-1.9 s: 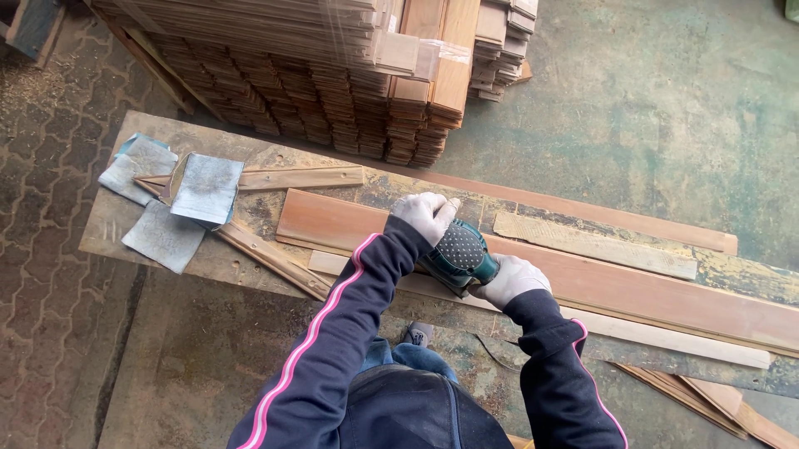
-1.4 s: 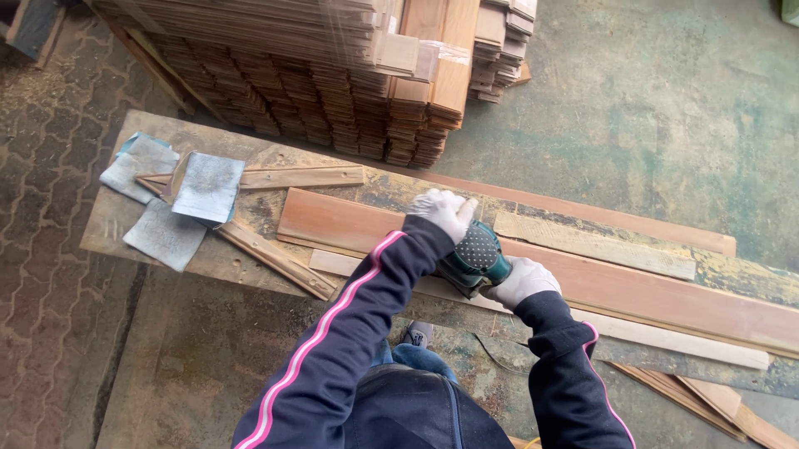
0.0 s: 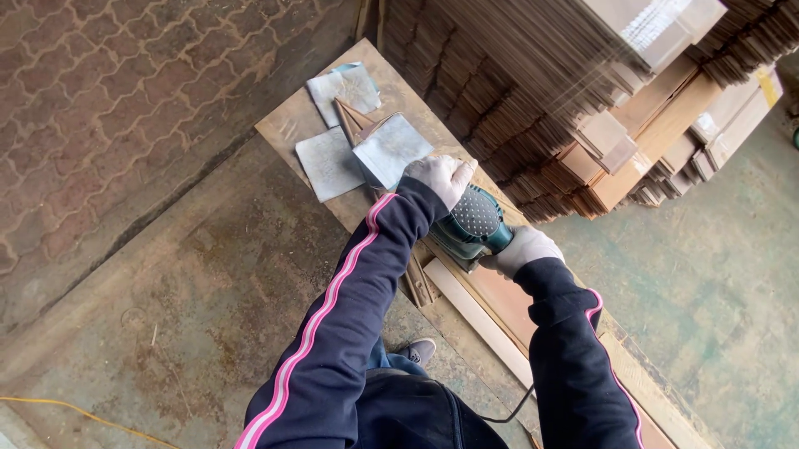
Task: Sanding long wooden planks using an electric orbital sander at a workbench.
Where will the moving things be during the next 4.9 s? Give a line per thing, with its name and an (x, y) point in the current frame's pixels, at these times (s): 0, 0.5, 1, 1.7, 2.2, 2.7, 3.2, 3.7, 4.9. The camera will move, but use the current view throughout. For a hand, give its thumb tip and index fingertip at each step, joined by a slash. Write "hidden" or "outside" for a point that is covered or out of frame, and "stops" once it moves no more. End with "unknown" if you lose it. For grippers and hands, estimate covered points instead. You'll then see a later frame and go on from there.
teal electric orbital sander: (472, 221) (474, 223) (475, 223) (481, 225) (523, 249) (520, 250) (484, 219) (468, 212) (587, 341)
left hand: (474, 160)/(461, 178) (477, 162)/(464, 182) (480, 165)/(463, 189) (491, 165)/(474, 187) (539, 188)/(518, 209) (532, 192)/(515, 213) (488, 159)/(474, 177) (471, 152)/(463, 170) (602, 291)/(585, 293)
right hand: (482, 263)/(497, 258) (483, 264)/(498, 259) (484, 266)/(500, 259) (487, 266)/(502, 261) (522, 289)/(534, 285) (518, 290)/(530, 286) (488, 262)/(504, 261) (475, 255)/(495, 253) (582, 380)/(592, 375)

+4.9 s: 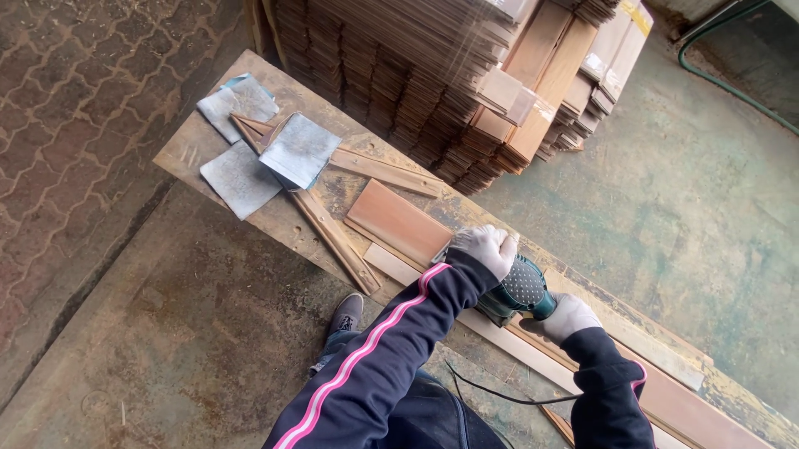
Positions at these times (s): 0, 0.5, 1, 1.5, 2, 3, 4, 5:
teal electric orbital sander: (516, 287) (517, 290) (493, 276) (459, 250) (427, 227) (414, 211) (623, 348) (693, 410)
left hand: (513, 236)/(503, 243) (526, 241)/(503, 255) (495, 225)/(477, 239) (462, 199)/(447, 217) (425, 171)/(416, 190) (415, 160)/(411, 177) (643, 299)/(614, 303) (729, 376)/(701, 375)
right hand: (522, 324)/(531, 318) (528, 324)/(539, 307) (505, 311)/(509, 287) (475, 286)/(484, 267) (445, 262)/(454, 244) (448, 250)/(447, 245) (635, 385)/(638, 371) (686, 440)/(688, 422)

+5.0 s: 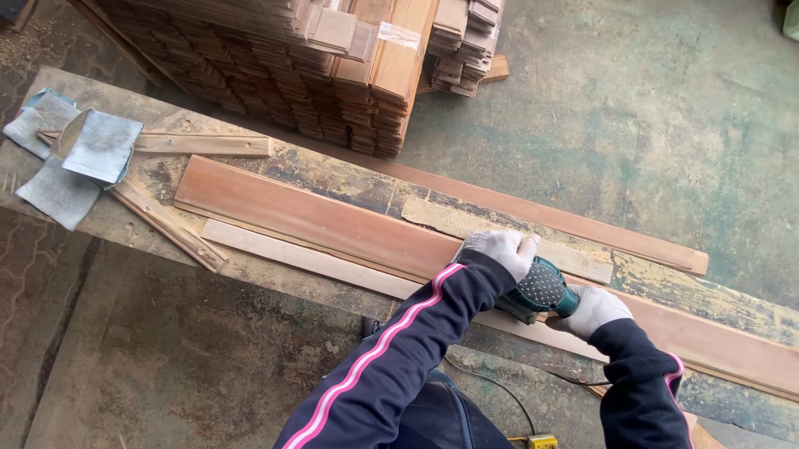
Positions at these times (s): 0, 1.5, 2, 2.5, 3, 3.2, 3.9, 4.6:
teal electric orbital sander: (537, 288) (492, 278) (630, 312) (685, 324) (636, 304) (613, 303) (533, 282) (439, 261)
left hand: (535, 237)/(527, 249) (480, 228)/(470, 245) (635, 263)/(616, 272) (700, 277)/(674, 284) (643, 256)/(620, 268) (618, 252)/(599, 259) (521, 216)/(507, 234) (414, 196)/(411, 219)
right hand: (548, 323)/(557, 306) (515, 313)/(520, 289) (647, 347)/(656, 328) (695, 358)/(698, 342) (650, 345)/(658, 332) (628, 341)/(638, 329) (548, 323)/(565, 320) (452, 297)/(471, 278)

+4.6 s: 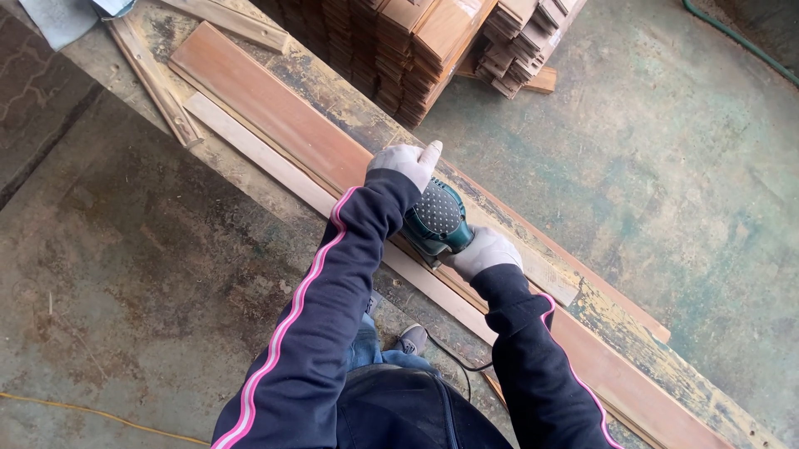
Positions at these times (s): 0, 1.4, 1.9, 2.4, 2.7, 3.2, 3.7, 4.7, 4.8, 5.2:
teal electric orbital sander: (436, 217) (508, 268) (527, 294) (507, 289) (503, 287) (509, 287) (537, 300) (621, 353) (623, 355) (610, 360)
left hand: (437, 141)/(424, 167) (522, 197)/(502, 216) (545, 228)/(522, 242) (520, 222)/(499, 234) (514, 220)/(494, 232) (520, 222)/(500, 236) (552, 236)/(530, 247) (666, 336)/(626, 318) (667, 337)/(628, 320) (655, 340)/(619, 325)
right hand: (434, 255)/(459, 247) (508, 306)/(522, 299) (520, 330)/(539, 326) (505, 329)/(525, 319) (501, 329)/(520, 315) (507, 329)/(526, 317) (534, 339)/(550, 330) (611, 390)/(622, 380) (613, 391)/(624, 378) (604, 396)/(614, 389)

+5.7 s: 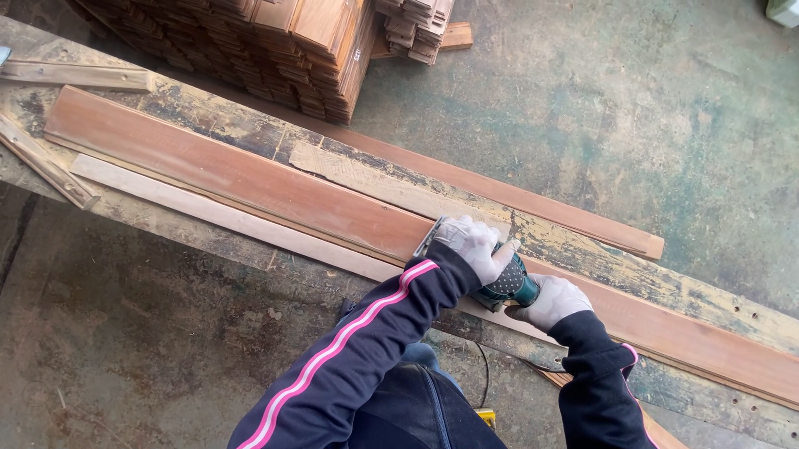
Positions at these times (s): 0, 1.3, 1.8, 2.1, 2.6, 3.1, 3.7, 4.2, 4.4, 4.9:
teal electric orbital sander: (499, 276) (427, 245) (387, 238) (355, 225) (311, 211) (286, 208) (300, 209) (323, 213) (340, 216) (377, 228)
left hand: (516, 247)/(492, 246) (433, 207)/(418, 207) (389, 196)/(379, 199) (355, 181)/(345, 185) (306, 163)/(300, 170) (273, 160)/(268, 165) (288, 160)/(286, 164) (314, 165)/(310, 170) (333, 169)/(327, 176) (375, 183)/(366, 186)
right hand: (508, 313)/(519, 296) (440, 280)/(455, 262) (400, 274)/(417, 254) (366, 260)/(388, 242) (327, 247)/(348, 228) (304, 243)/(324, 224) (317, 245)/(339, 227) (337, 249)/(357, 231) (353, 254)/(374, 237) (390, 265)/(407, 247)

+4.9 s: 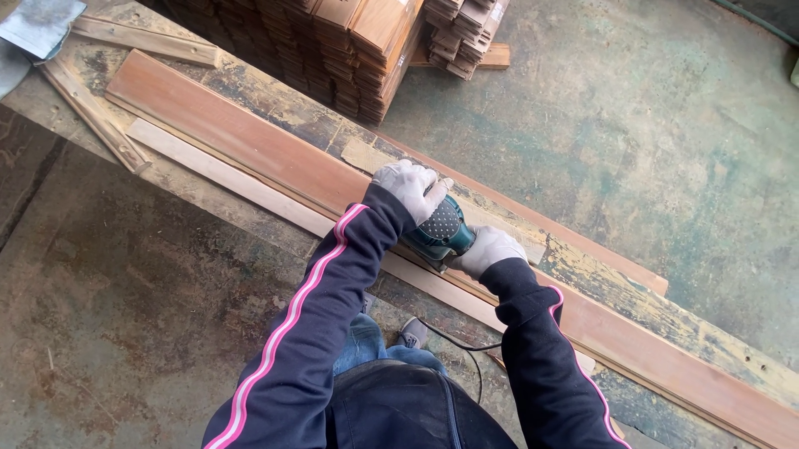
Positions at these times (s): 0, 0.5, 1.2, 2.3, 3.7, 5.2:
teal electric orbital sander: (438, 226) (473, 246) (533, 283) (585, 298) (560, 295) (498, 264)
left hand: (448, 182)/(433, 184) (485, 202)/(469, 204) (552, 246)/(530, 247) (608, 267)/(580, 261) (574, 263)/(547, 262) (504, 231)/(481, 238)
right hand: (446, 263)/(462, 249) (480, 283)/(495, 273) (534, 323)/(544, 301) (590, 338)/(594, 311) (570, 333)/(573, 306) (512, 301)/(517, 277)

